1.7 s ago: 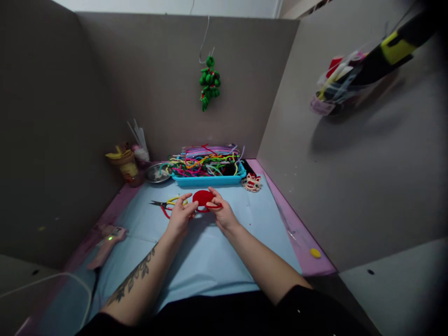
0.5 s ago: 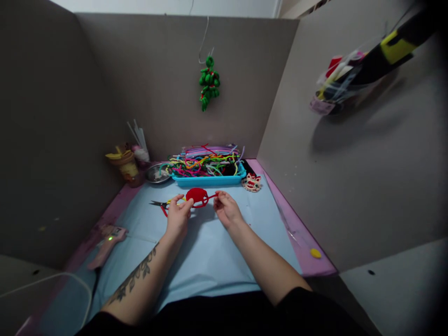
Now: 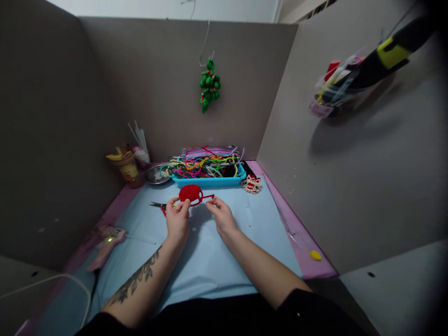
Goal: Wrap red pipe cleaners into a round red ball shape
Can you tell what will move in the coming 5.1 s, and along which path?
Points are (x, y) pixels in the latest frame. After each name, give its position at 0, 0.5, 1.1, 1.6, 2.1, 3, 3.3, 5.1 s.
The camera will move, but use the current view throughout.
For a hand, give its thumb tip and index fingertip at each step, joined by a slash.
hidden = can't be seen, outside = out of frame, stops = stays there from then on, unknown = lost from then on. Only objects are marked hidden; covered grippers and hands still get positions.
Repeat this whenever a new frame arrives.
round red pipe cleaner piece: (191, 194) (199, 197) (204, 199) (203, 198) (201, 199) (207, 193) (205, 193) (201, 198)
left hand: (190, 200)/(180, 199) (198, 204)/(189, 202) (201, 204)/(192, 203) (204, 206)/(193, 198) (201, 205)/(191, 198) (196, 202)/(190, 201) (202, 204)/(193, 198) unknown
right hand: (207, 202)/(209, 202) (210, 201)/(209, 203) (211, 199)/(210, 205) (211, 198)/(210, 204) (206, 203)/(207, 209) (212, 199)/(211, 202) (207, 202)/(208, 205) (202, 210)/(202, 212)

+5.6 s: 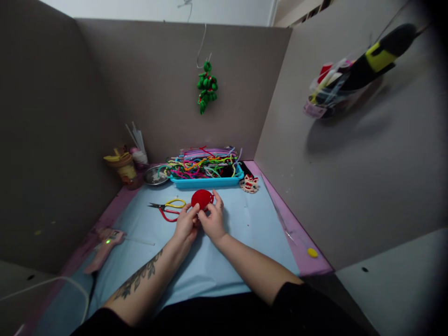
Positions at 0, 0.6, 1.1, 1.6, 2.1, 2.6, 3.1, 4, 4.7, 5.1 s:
round red pipe cleaner piece: (202, 199) (203, 198) (198, 199) (202, 202) (199, 203) (205, 203) stops
right hand: (201, 209)/(201, 213) (201, 209)/(203, 214) (207, 204)/(207, 195) (206, 205)/(204, 205) (204, 206)/(201, 204) (212, 196)/(212, 190) (206, 204)/(204, 197) (205, 205)/(203, 198) (204, 205)/(203, 197) (205, 204)/(207, 192)

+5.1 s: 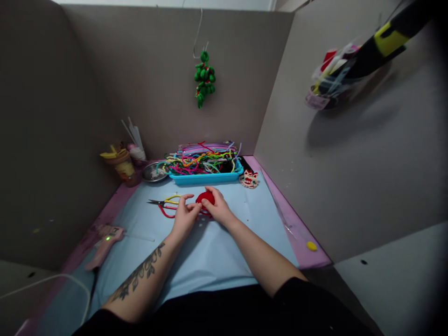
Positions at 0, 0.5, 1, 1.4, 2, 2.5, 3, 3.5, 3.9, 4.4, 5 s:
round red pipe cleaner piece: (205, 202) (204, 202) (201, 200) (206, 203) (207, 202) (207, 202) (207, 202) (207, 202) (207, 202) (196, 196) (194, 195)
left hand: (202, 203)/(194, 198) (201, 203)/(192, 198) (198, 201)/(189, 196) (202, 203)/(195, 195) (203, 206)/(195, 194) (204, 206)/(195, 198) (202, 205)/(194, 199) (203, 204)/(194, 200) (203, 205)/(195, 201) (191, 198)/(183, 196) (189, 197)/(181, 197)
right hand: (204, 200)/(206, 188) (204, 199)/(205, 188) (200, 205)/(202, 192) (206, 197)/(207, 189) (206, 198)/(208, 190) (205, 199)/(206, 191) (205, 199)/(207, 191) (205, 200)/(206, 192) (204, 201)/(205, 192) (206, 199)/(208, 194) (205, 200)/(204, 203)

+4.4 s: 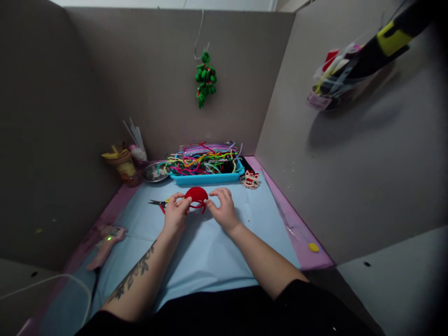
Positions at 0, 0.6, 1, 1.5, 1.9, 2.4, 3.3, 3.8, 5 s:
right hand: (207, 200)/(208, 195) (206, 200)/(205, 203) (202, 204)/(204, 205) (202, 204)/(203, 209) (206, 200)/(205, 203) (207, 197)/(205, 201) (210, 195)/(209, 199) (204, 199)/(205, 202) unknown

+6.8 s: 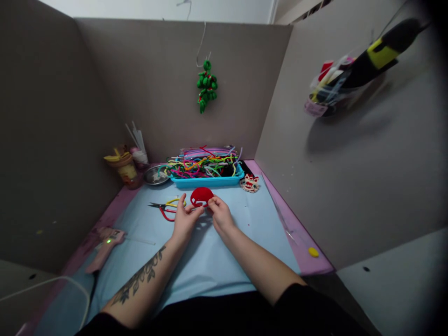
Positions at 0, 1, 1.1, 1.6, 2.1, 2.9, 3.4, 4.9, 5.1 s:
left hand: (202, 206)/(186, 195) (195, 202)/(187, 197) (195, 202)/(187, 197) (201, 204)/(184, 194) (198, 203)/(185, 196) (196, 202)/(186, 197) stops
right hand: (211, 198)/(210, 204) (206, 201)/(209, 207) (206, 201)/(208, 208) (208, 201)/(207, 205) (202, 207)/(202, 209) (205, 206)/(200, 206) (201, 207)/(203, 205) stops

